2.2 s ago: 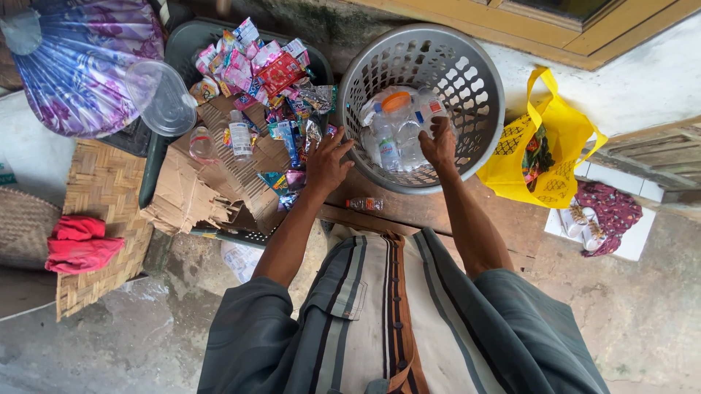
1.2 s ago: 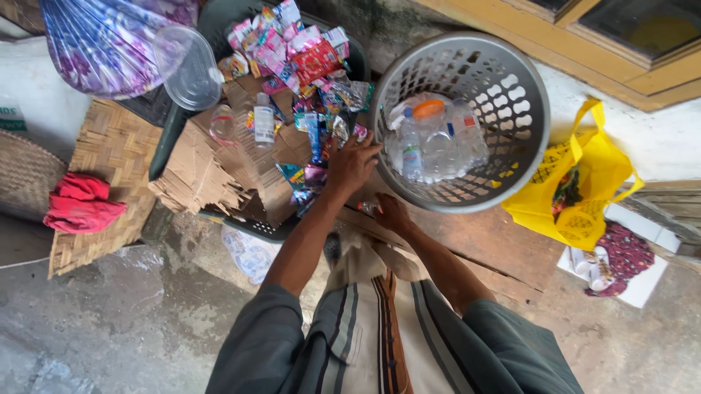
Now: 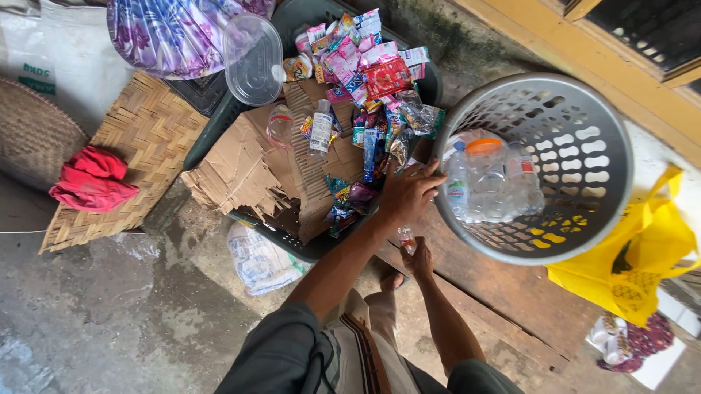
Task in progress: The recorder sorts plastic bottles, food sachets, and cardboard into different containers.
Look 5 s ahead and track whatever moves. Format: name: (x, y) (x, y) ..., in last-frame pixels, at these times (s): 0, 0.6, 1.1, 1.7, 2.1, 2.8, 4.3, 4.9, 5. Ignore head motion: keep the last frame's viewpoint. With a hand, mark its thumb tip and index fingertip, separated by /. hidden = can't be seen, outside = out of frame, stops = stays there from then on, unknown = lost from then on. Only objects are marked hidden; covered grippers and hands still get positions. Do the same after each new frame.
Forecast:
small clear bottle with red label: (406, 240) (441, 235) (507, 189) (458, 203) stops
clear plastic food container: (253, 59) (253, 59) (253, 59) (253, 59) (253, 59) (253, 59) (272, 93) (365, 113) (388, 123)
left hand: (436, 193)/(445, 178) (432, 193)/(454, 187) (430, 194)/(450, 184) (429, 199)/(449, 187) (427, 200)/(448, 189) (369, 164)/(368, 153) (272, 119)/(255, 122) (331, 135)/(331, 105) (348, 136)/(354, 113)
right hand: (401, 246)/(415, 237) (434, 253)/(451, 239) (488, 206)/(502, 199) (488, 193)/(493, 187) (488, 186)/(487, 189) (442, 162)/(444, 170) (417, 161)/(419, 159) (414, 151)/(439, 116) (416, 156)/(450, 107)

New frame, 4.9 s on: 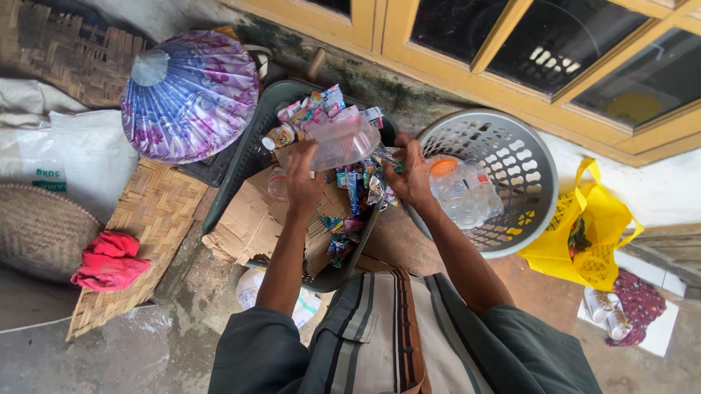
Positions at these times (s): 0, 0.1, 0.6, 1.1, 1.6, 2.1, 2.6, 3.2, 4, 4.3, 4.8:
clear plastic food container: (341, 142) (359, 147) (400, 153) (475, 153) (461, 170) (458, 181) (466, 194) stops
bunch of pink and red sachets: (337, 112) (337, 112) (337, 112) (337, 112) (337, 112) (337, 112) (337, 112) (350, 135) (348, 139) (350, 141) (357, 154)
left hand: (317, 164)/(313, 141) (331, 162)/(332, 144) (376, 161)/(387, 151) (413, 201)/(421, 179) (413, 215)/(414, 195) (413, 217)/(420, 198) (403, 224)/(405, 204) (361, 228)/(357, 212) (346, 229)/(344, 212) (342, 215)/(338, 202) (316, 168)/(304, 148)
right hand: (385, 164)/(398, 135) (386, 168)/(403, 127) (413, 181)/(419, 148) (471, 175)/(480, 167) (463, 182)/(463, 183) (447, 188)/(458, 183) (426, 160)/(430, 162) (351, 179)/(352, 151) (353, 155)/(349, 148) (358, 151)/(353, 147) (376, 156)/(371, 146)

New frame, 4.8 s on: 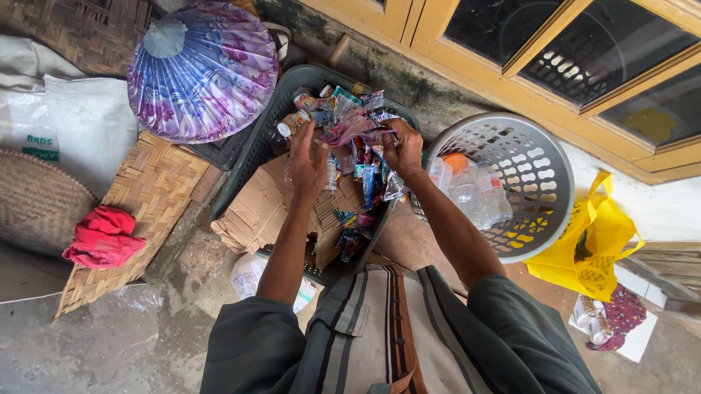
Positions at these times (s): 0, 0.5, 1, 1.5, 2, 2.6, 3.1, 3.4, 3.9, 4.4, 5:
bunch of pink and red sachets: (367, 129) (379, 130) (399, 135) (459, 149) (542, 190) (641, 245) (608, 237) (580, 217) (577, 234) stops
left hand: (324, 142)/(312, 120) (373, 160)/(368, 133) (386, 164)/(387, 140) (434, 183)/(442, 160) (495, 217)/(519, 194) (530, 249)/(547, 240) (530, 244)/(540, 232) (527, 244)/(536, 230) (522, 237)/(531, 225) (459, 195)/(447, 197) (364, 190)/(354, 194)
right hand: (386, 133)/(382, 122) (384, 135)/(386, 129) (399, 141)/(399, 133) (441, 154)/(445, 147) (532, 189)/(540, 180) (641, 245)/(644, 246) (604, 236)/(613, 239) (586, 224)/(607, 227) (610, 207)/(601, 209) (569, 166)/(564, 177) (440, 147)/(442, 150)

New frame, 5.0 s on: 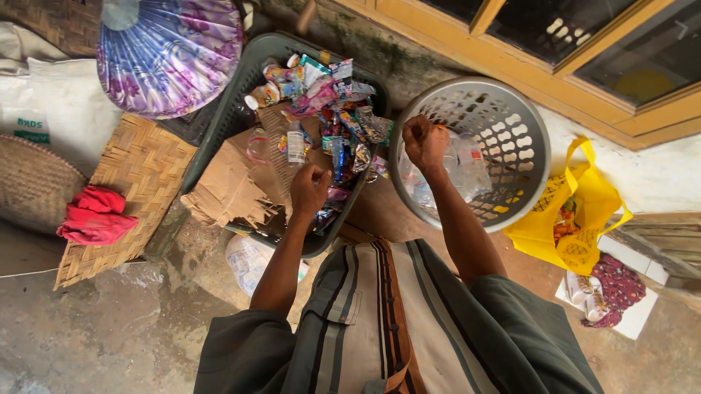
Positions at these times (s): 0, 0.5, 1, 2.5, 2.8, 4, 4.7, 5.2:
bunch of blue and teal sachets: (348, 139) (348, 139) (345, 124) (329, 106) (324, 102) (341, 98) (330, 91) (330, 103)
small bottle with white label: (296, 144) (296, 144) (294, 142) (296, 146) (294, 146) (302, 146) (276, 147) (276, 141)
left hand: (330, 171)/(321, 176) (294, 161)/(283, 140) (305, 163)/(291, 139) (305, 166)/(294, 141) (304, 162)/(293, 138) (304, 156)/(297, 136) (285, 157)/(266, 131) (284, 144)/(266, 124)
right hand: (406, 126)/(408, 129) (358, 133)/(370, 105) (324, 153)/(343, 108) (329, 128)/(336, 121) (332, 125)/(340, 121) (363, 107)/(364, 112) (354, 95)/(357, 104) (351, 108)/(354, 116)

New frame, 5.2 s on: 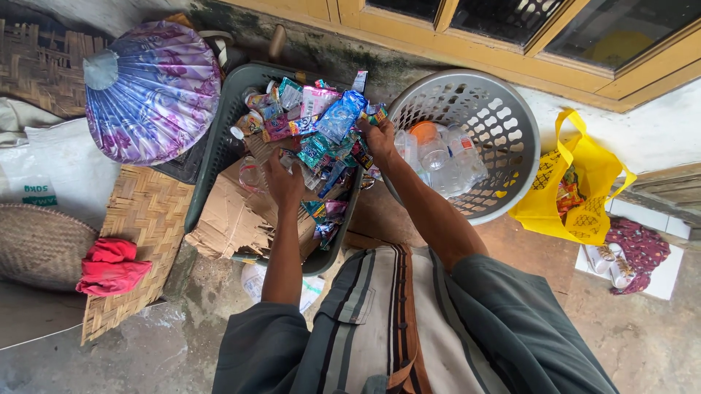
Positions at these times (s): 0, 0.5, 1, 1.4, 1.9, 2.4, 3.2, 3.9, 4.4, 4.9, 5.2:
bunch of blue and teal sachets: (336, 118) (397, 116) (534, 140) (629, 188) (653, 202) (588, 192) (588, 221) stops
torn corrugated cardboard piece: (266, 181) (266, 181) (266, 181) (266, 181) (266, 181) (266, 181) (266, 181) (266, 181) (266, 181) (283, 199) (284, 210)
small bottle with white label: (287, 162) (307, 168) stops
left hand: (296, 164)/(276, 147) (328, 156)/(320, 139) (423, 158)/(427, 142) (490, 180)/(499, 165) (504, 185)/(512, 172) (506, 187)/(511, 172) (456, 168)/(449, 168) (347, 175)/(343, 174) (302, 187)/(300, 186) (296, 206)/(281, 191) (294, 207)/(285, 193)
right hand: (358, 120)/(361, 128) (419, 124)/(422, 124) (541, 159)/(544, 156) (628, 207)/(632, 208) (667, 219)/(663, 219) (595, 198)/(604, 199) (589, 159)/(579, 170) (490, 129)/(491, 144) (429, 130)/(431, 137) (341, 171)/(342, 167) (320, 195)/(319, 189)

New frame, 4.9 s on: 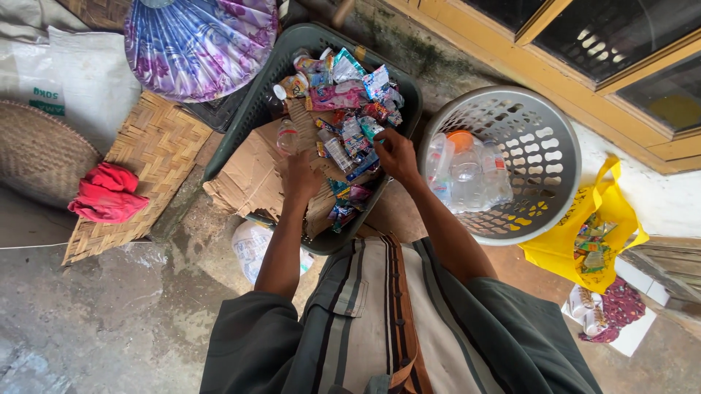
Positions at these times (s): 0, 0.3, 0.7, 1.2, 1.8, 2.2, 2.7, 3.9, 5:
torn corrugated cardboard piece: (312, 159) (313, 169) (314, 161) (318, 153) (323, 125) (329, 125) (336, 137) (320, 103) (350, 127)
small bottle with white label: (336, 151) (336, 151) (345, 155) (363, 157) hidden hidden hidden hidden hidden
left hand: (319, 169)/(307, 150) (317, 169)/(311, 154) (319, 166)/(319, 151) (299, 150)/(301, 134) (283, 147)/(283, 131) (283, 148)/(271, 126) (330, 147)/(296, 87) (278, 106)/(271, 98) (335, 123)/(352, 114)
right hand: (377, 143)/(378, 139) (350, 163)/(350, 156) (337, 175)/(345, 151) (357, 172)/(366, 148) (393, 132)/(372, 139) (382, 126)/(379, 122) (365, 121)/(366, 122) (383, 117)/(403, 92) (383, 145)/(400, 101)

